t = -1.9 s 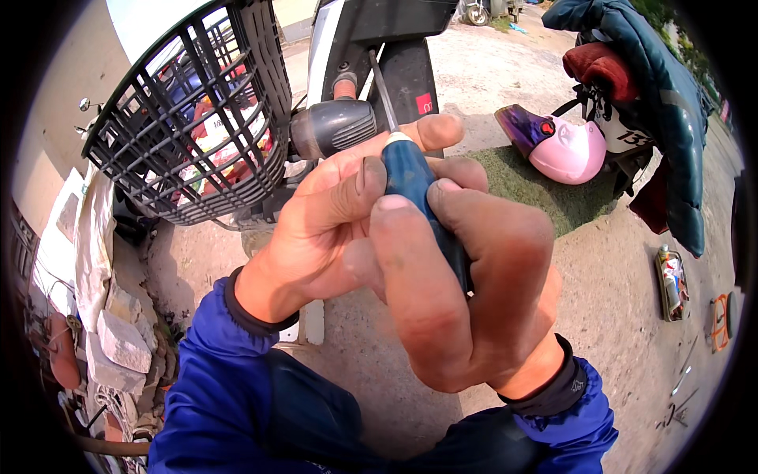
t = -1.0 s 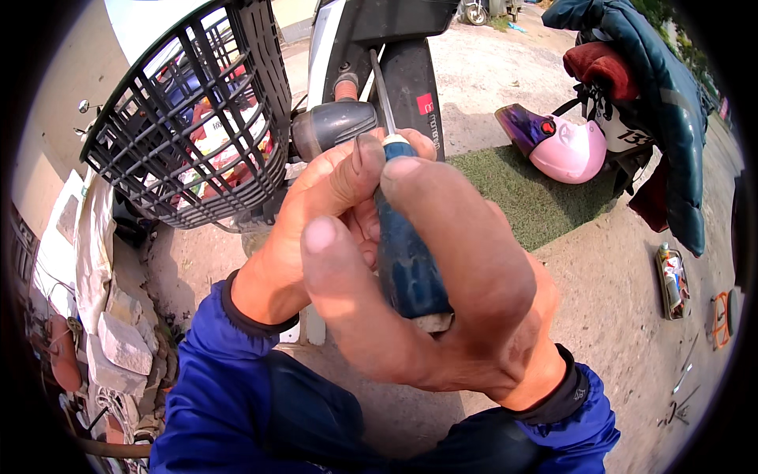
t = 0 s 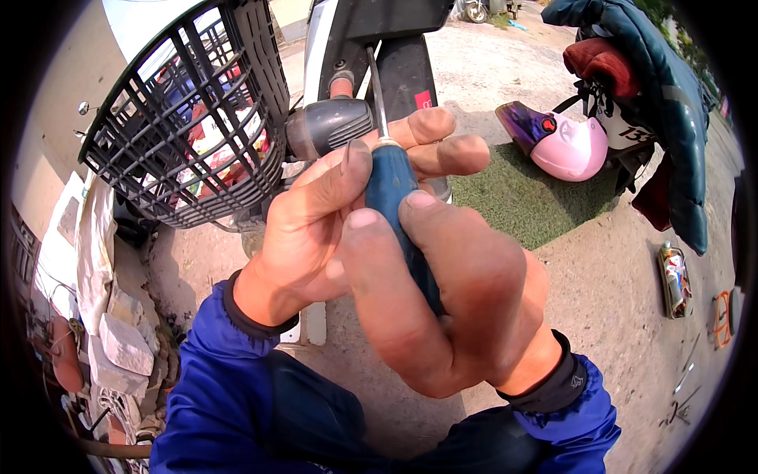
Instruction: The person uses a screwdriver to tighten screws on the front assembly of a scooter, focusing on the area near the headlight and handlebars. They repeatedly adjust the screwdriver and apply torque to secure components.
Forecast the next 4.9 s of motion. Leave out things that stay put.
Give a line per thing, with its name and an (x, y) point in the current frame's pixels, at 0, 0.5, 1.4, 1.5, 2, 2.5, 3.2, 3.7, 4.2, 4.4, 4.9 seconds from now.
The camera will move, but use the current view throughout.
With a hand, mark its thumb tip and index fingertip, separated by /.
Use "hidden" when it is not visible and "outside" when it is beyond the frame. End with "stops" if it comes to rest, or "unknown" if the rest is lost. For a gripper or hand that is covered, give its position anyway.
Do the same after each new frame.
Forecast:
blue-handled screwdriver: (390, 169) (386, 149) (379, 159) (386, 152) (373, 153) (387, 144) (391, 144) (390, 152) (387, 149) (383, 144) (377, 159)
left hand: (328, 123)/(433, 125) (326, 145)/(402, 136) (308, 129)/(413, 123) (310, 120)/(416, 117) (309, 127)/(409, 120) (304, 118)/(410, 114) (312, 130)/(416, 116) (318, 96)/(422, 118) (312, 109)/(418, 143) (295, 94)/(421, 124) (327, 122)/(416, 126)
right hand: (391, 255)/(346, 237) (381, 244)/(321, 244) (387, 237)/(302, 254) (392, 236)/(316, 245) (395, 235)/(302, 250) (372, 239)/(288, 260) (404, 220)/(333, 203) (379, 261)/(300, 251) (387, 265)/(328, 244) (385, 252)/(326, 224) (384, 235)/(339, 209)

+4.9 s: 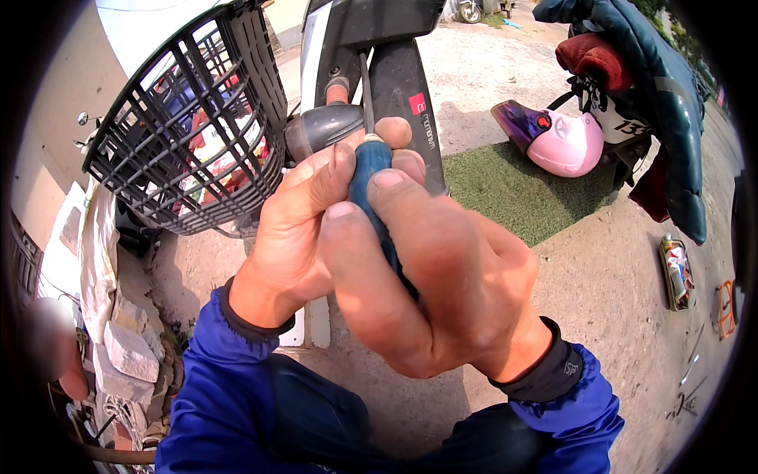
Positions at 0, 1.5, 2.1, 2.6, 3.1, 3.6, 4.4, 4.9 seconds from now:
blue-handled screwdriver: (372, 160) (383, 160) (565, 294) (531, 342) (507, 333) (511, 279) (481, 168) (427, 146)
left hand: (323, 128)/(408, 128) (312, 130)/(410, 145) (453, 252)/(454, 246) (477, 213)/(473, 210) (442, 218)/(442, 211) (357, 196)/(349, 190) (358, 171)/(351, 141) (360, 169)/(362, 142)
right hand: (380, 233)/(337, 207) (393, 229)/(364, 192) (579, 309)/(575, 312) (546, 349)/(532, 343) (517, 342)/(507, 331) (520, 298)/(514, 276) (500, 237)/(495, 161) (419, 183)/(464, 137)

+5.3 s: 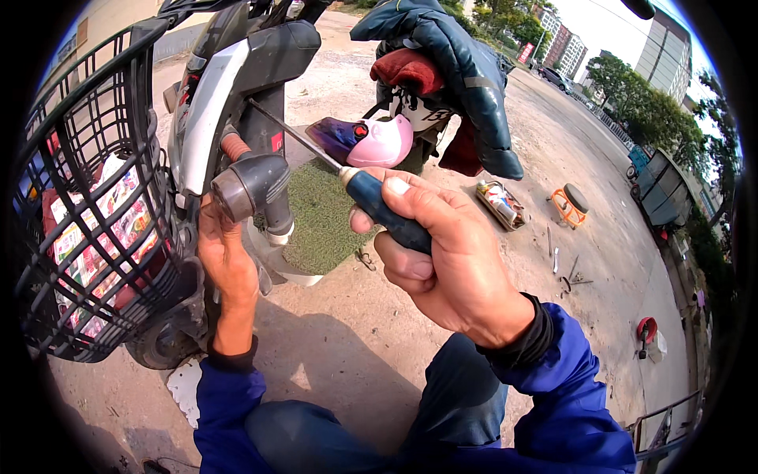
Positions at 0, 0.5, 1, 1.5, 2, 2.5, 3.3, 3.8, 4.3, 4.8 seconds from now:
blue-handled screwdriver: (353, 180) (402, 232) (330, 240) (291, 275) (269, 263) (273, 254) (303, 309) (312, 305) (306, 330) (296, 330)
small metal screw: hidden hidden hidden hidden hidden hidden hidden (225, 247) (231, 240) (210, 207)
left hand: (231, 212)/(226, 188) (221, 223)/(212, 217) (213, 228)/(207, 225) (234, 226)/(229, 222) (244, 225)/(237, 219) (239, 227)/(235, 219) (215, 241)/(221, 237) (209, 239)/(222, 240) (223, 232)/(234, 230) (215, 218)/(225, 210)
right hand: (397, 185)/(362, 182) (416, 249)/(400, 234) (338, 252)/(329, 224) (300, 284)/(283, 266) (277, 274)/(261, 247) (283, 259)/(260, 239) (310, 313)/(289, 311) (319, 308)/(301, 309) (311, 340)/(288, 335) (305, 331)/(276, 328)

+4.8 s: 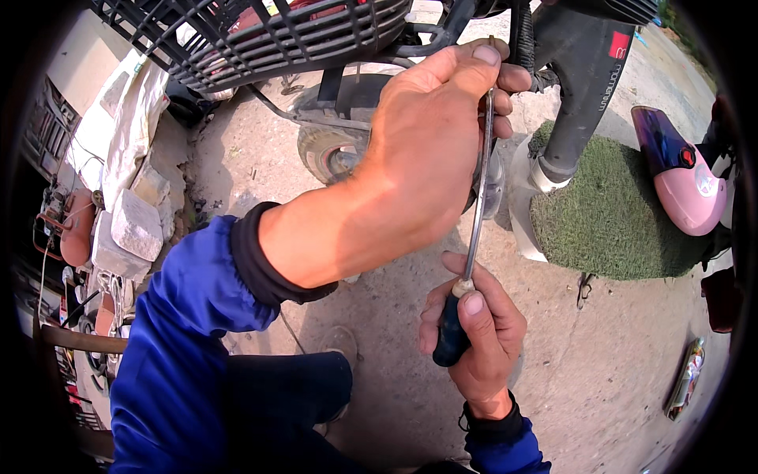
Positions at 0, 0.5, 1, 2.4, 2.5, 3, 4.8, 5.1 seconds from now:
blue-handled screwdriver: (463, 286) (468, 263) (476, 238) (483, 226) (491, 225) (457, 208) (369, 160) (360, 160)
small metal screw: (490, 40) (492, 25) hidden hidden hidden hidden hidden hidden
left hand: (489, 54)/(511, 64) (498, 49)/(520, 46) (506, 48)/(533, 54) (492, 52)/(528, 74) (492, 58)/(528, 82) (484, 46)/(508, 70) (381, 260)/(347, 164) (370, 247)/(329, 150)
right hand: (470, 297)/(448, 257) (493, 269)/(449, 227) (506, 236)/(449, 203) (531, 213)/(443, 193) (538, 209)/(448, 184) (510, 193)/(409, 152) (421, 65)/(374, 68) (408, 61)/(369, 64)

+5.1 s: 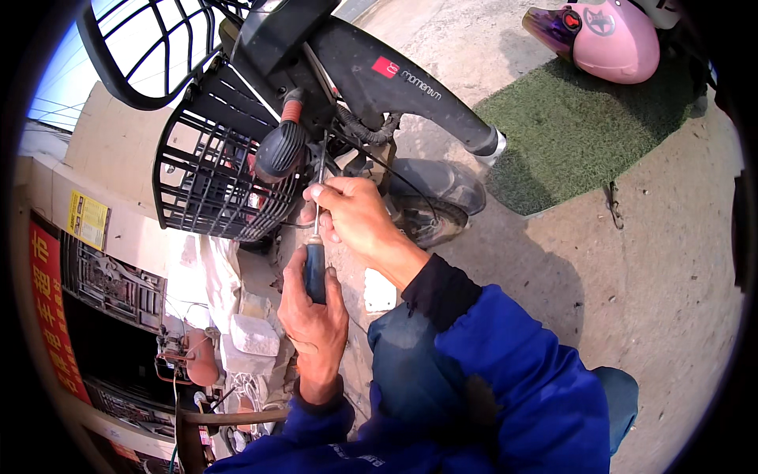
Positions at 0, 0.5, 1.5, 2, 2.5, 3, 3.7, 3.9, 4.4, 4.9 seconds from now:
blue-handled screwdriver: (315, 243) (319, 244) (314, 243) (307, 240) (305, 241) (306, 240) (317, 244) (313, 238) (322, 245) (334, 247)
left hand: (325, 273)/(297, 248) (323, 281)/(304, 259) (327, 269)/(297, 250) (317, 274)/(296, 253) (321, 281)/(291, 257) (316, 278)/(294, 253) (334, 296)/(300, 268) (328, 289)/(297, 263) (300, 270)/(332, 250) (345, 264)/(328, 250)
right hand: (314, 189)/(304, 200) (314, 186)/(303, 196) (311, 184)/(302, 197) (309, 174)/(300, 191) (306, 176)/(297, 191) (309, 174)/(298, 186) (313, 172)/(303, 187) (314, 166)/(303, 182) (404, 107)/(426, 75) (358, 95)/(375, 32)

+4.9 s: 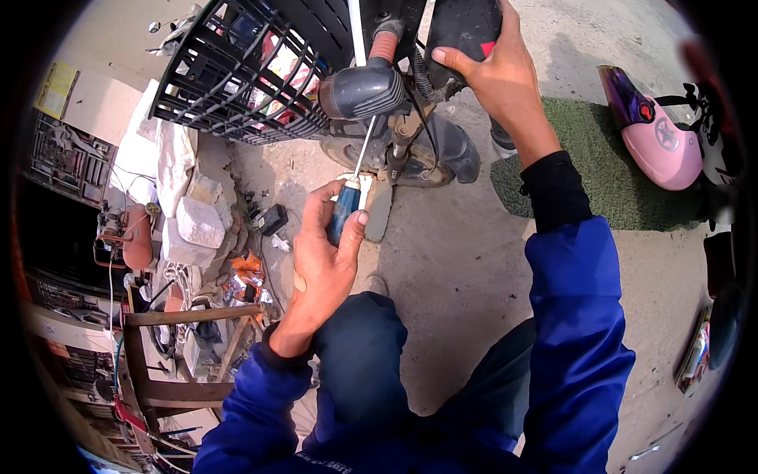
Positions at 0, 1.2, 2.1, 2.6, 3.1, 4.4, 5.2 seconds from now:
blue-handled screwdriver: (352, 187) (359, 204) (351, 196) (356, 175) (343, 187) (360, 211) (352, 184)
left hand: (360, 210)/(343, 187) (354, 230)/(357, 198) (353, 219)/(337, 187) (354, 221)/(345, 185) (353, 211)/(330, 175) (364, 227)/(354, 192) (363, 211)/(365, 175)
right hand: (441, 51)/(492, 3) (454, 49)/(495, 3) (418, 88)/outside (416, 87)/outside (416, 91)/(477, 3) (426, 79)/outside (420, 80)/outside

